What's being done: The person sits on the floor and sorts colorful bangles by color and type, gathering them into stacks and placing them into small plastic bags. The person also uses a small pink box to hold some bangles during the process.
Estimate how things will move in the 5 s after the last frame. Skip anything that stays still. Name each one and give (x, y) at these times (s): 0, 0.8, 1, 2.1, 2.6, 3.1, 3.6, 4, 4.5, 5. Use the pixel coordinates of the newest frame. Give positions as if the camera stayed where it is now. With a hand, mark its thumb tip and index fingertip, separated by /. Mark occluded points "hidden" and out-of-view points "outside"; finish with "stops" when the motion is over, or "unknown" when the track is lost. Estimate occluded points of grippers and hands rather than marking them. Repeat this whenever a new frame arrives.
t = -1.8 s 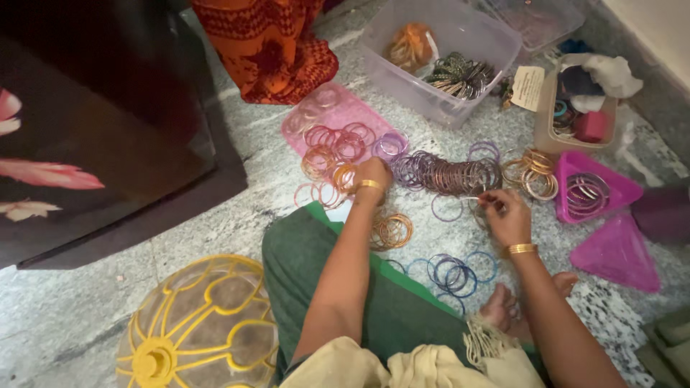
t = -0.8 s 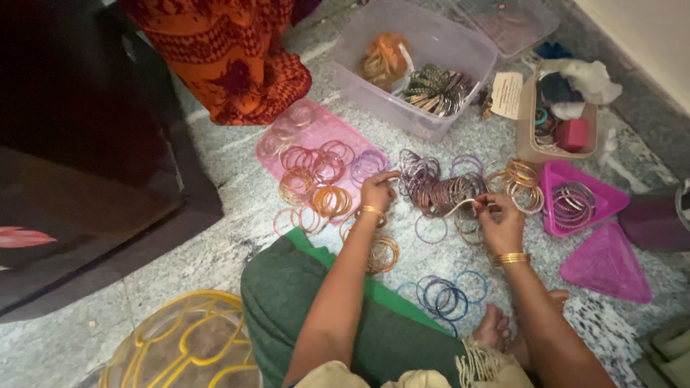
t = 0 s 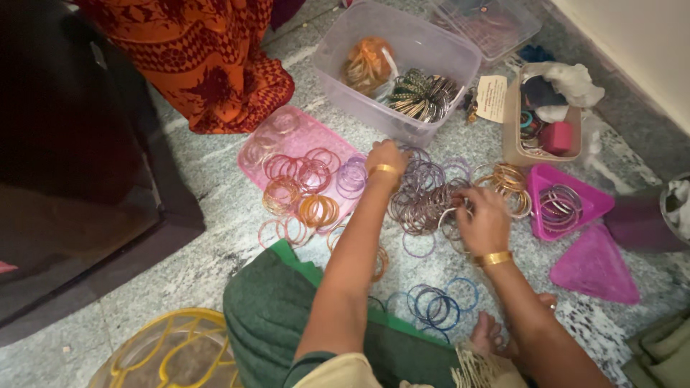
bundle of dark purple and brown bangles: (425, 196) (417, 201) (417, 200) (414, 203) (429, 212) (425, 214) (402, 213) (408, 246) (414, 229) (427, 258)
white string: (447, 213) hidden hidden hidden (463, 237) (461, 218) (482, 209) (479, 218) (493, 217) (440, 204)
left hand: (410, 153)/(390, 148) (427, 170)/(404, 155) (430, 167)/(415, 158) (396, 171)/(395, 182) (384, 190)/(388, 186) (376, 182)/(379, 175) (353, 196)/(355, 188) (355, 220)/(347, 216) (362, 214)/(368, 215) (405, 225)/(409, 231)
right hand: (461, 207)/(459, 197) (421, 203)/(430, 190) (425, 202)/(427, 191) (426, 206)/(427, 198) (513, 224)/(501, 216) (480, 227)/(478, 220) (518, 203)/(518, 205) (511, 201)/(511, 198) (522, 200)/(519, 195) (435, 214)/(438, 215)

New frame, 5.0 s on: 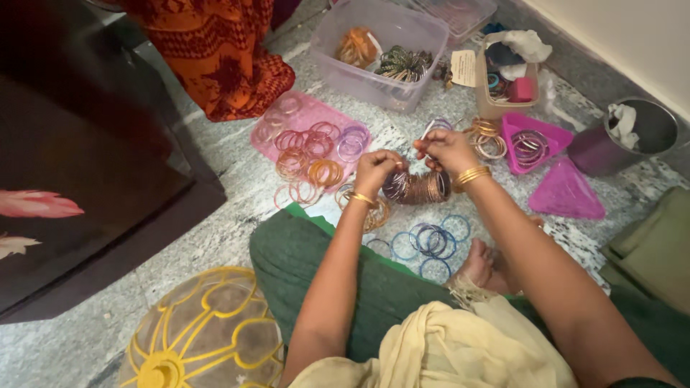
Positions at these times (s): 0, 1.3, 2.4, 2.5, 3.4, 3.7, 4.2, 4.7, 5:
bundle of dark purple and brown bangles: (416, 186) (444, 179) (442, 170) (439, 173) (438, 184) (440, 185) (422, 191) (418, 182) (415, 190)
white string: (423, 138) (445, 153) (448, 152) (448, 153) (430, 171) (432, 172) (422, 168) stops
left hand: (396, 162)/(399, 166) (404, 177)/(406, 176) (401, 197)/(404, 196) (402, 192)/(404, 190) (425, 173)/(424, 168) (424, 167)/(426, 163) (419, 173)/(423, 171) (388, 171)/(384, 173) (411, 169)/(415, 167)
right hand: (419, 146)/(422, 148) (466, 154)/(462, 152) (456, 148)/(454, 147) (456, 152)/(452, 149) (443, 171)/(438, 170) (438, 172)/(438, 167) (438, 168)/(433, 160) (446, 164)/(447, 163) (431, 171)/(426, 168)

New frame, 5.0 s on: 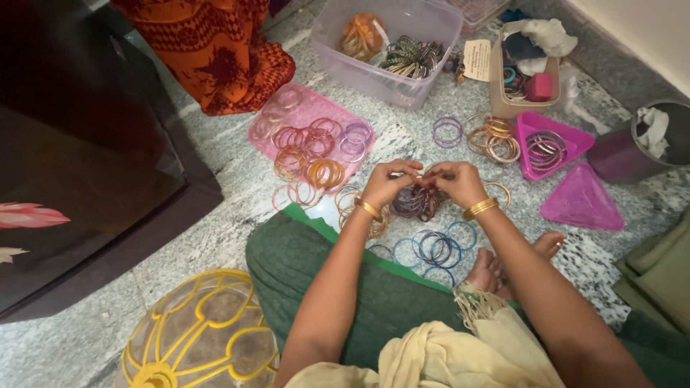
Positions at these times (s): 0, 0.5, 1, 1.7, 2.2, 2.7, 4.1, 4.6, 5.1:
bundle of dark purple and brown bangles: (417, 200) (425, 202) (428, 200) (425, 191) (413, 195) (424, 208) (366, 53) stops
white string: (419, 177) (426, 172) (436, 173) (428, 182) (421, 180) (429, 193) (358, 42) stops
left hand: (413, 180)/(417, 177) (418, 176)/(424, 166) (422, 174)/(432, 169) (410, 173)/(407, 172) (371, 144)/(372, 139) (347, 138)/(350, 134) (283, 135)/(282, 126) (257, 149)/(258, 141) (293, 156)/(280, 147)
right hand: (435, 180)/(429, 177) (439, 184)/(436, 177) (440, 184)/(442, 176) (451, 186)/(447, 183) (415, 206)/(426, 169) (431, 211)/(433, 177) (374, 38)/(382, 25) (354, 178)/(349, 166) (357, 179)/(355, 160)

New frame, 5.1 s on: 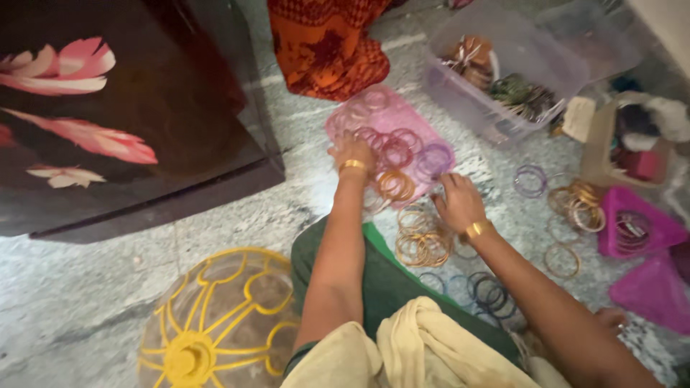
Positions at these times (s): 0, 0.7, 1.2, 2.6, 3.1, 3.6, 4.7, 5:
red bangles: (390, 148) (391, 148) (387, 139) (505, 200) (524, 206) (531, 214) (511, 207) (506, 204)
left hand: (373, 153)/(362, 141) (378, 151)/(382, 141) (374, 136)/(377, 128) (494, 210)/(510, 187) (363, 159)/(364, 154) (422, 191)/(413, 185) (421, 189)/(419, 181) (475, 199)/(466, 187)
right hand: (434, 196)/(439, 176) (413, 168)/(405, 140) (412, 169)/(402, 148) (516, 195)/(507, 179) (536, 201)/(531, 189) (529, 214)/(526, 197) (507, 219)/(510, 189) (506, 216)/(509, 182)

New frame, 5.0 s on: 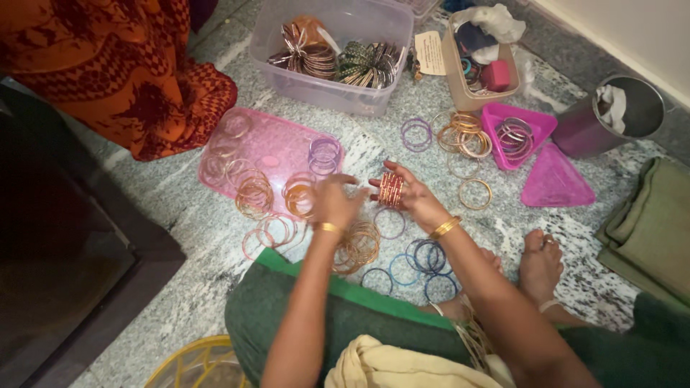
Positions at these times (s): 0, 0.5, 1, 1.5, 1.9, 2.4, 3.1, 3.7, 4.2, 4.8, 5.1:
red bangles: (391, 191) (373, 173) (325, 153) (225, 175) (230, 175) (249, 168) (277, 163) (316, 158) (330, 161) stops
stack of lavender bangles: (323, 157) (323, 157) (323, 160) (322, 163) (324, 163) (334, 162) (320, 168) (338, 154) (356, 153) (352, 147) (354, 147)
few purple bangles: (416, 135) (416, 135) (411, 142) (325, 167) (323, 163) (333, 162) hidden hidden hidden hidden hidden
left hand: (366, 194)/(353, 185) (383, 178)/(379, 176) (327, 154)/(330, 147) (228, 166)/(226, 153) (235, 166)/(235, 153) (265, 160)/(268, 149) (293, 161)/(299, 158) (330, 165)/(333, 162) (343, 178)/(343, 153) stops
right hand: (398, 200)/(386, 163) (397, 188)/(384, 157) (401, 155)/(405, 150) (317, 178)/(318, 168) (321, 172)/(310, 141) (329, 154)/(318, 145) (317, 160)/(322, 150) (343, 163)/(342, 139) (377, 166)/(360, 124) (373, 163)/(351, 118) (371, 158)/(351, 112)

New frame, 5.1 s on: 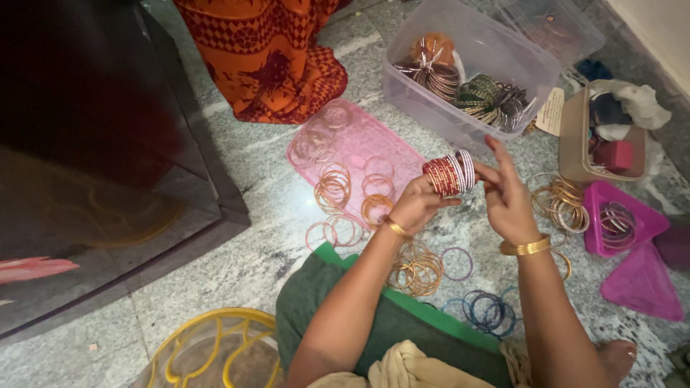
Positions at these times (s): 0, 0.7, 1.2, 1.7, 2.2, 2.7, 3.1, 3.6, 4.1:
red bangles: (441, 177) (457, 197) (489, 193) (495, 196) (488, 197) (508, 192) (488, 199) (509, 205) (512, 219)
stack of lavender bangles: (464, 171) (481, 206) (502, 209) (507, 209) (504, 210) (521, 207) (502, 212) (523, 220) (532, 231)
pale gold bangles: (313, 143) (313, 143) (313, 143) (307, 151) (317, 145) (324, 133) (403, 150) (469, 188) (481, 209)
left hand: (443, 199)/(455, 174) (450, 223)/(472, 211) (362, 164)/(363, 149) (317, 167)/(308, 141) (323, 159)/(317, 146) (340, 146)/(336, 136) (403, 142)/(410, 145) (469, 194)/(479, 186) (469, 227)/(485, 202)
right hand: (490, 191)/(492, 140) (528, 176)/(481, 157) (540, 193)/(531, 195) (536, 198)/(513, 183) (526, 199)/(500, 180) (549, 195)/(519, 174) (523, 195)/(491, 179) (548, 200)/(511, 182) (557, 207)/(514, 190)

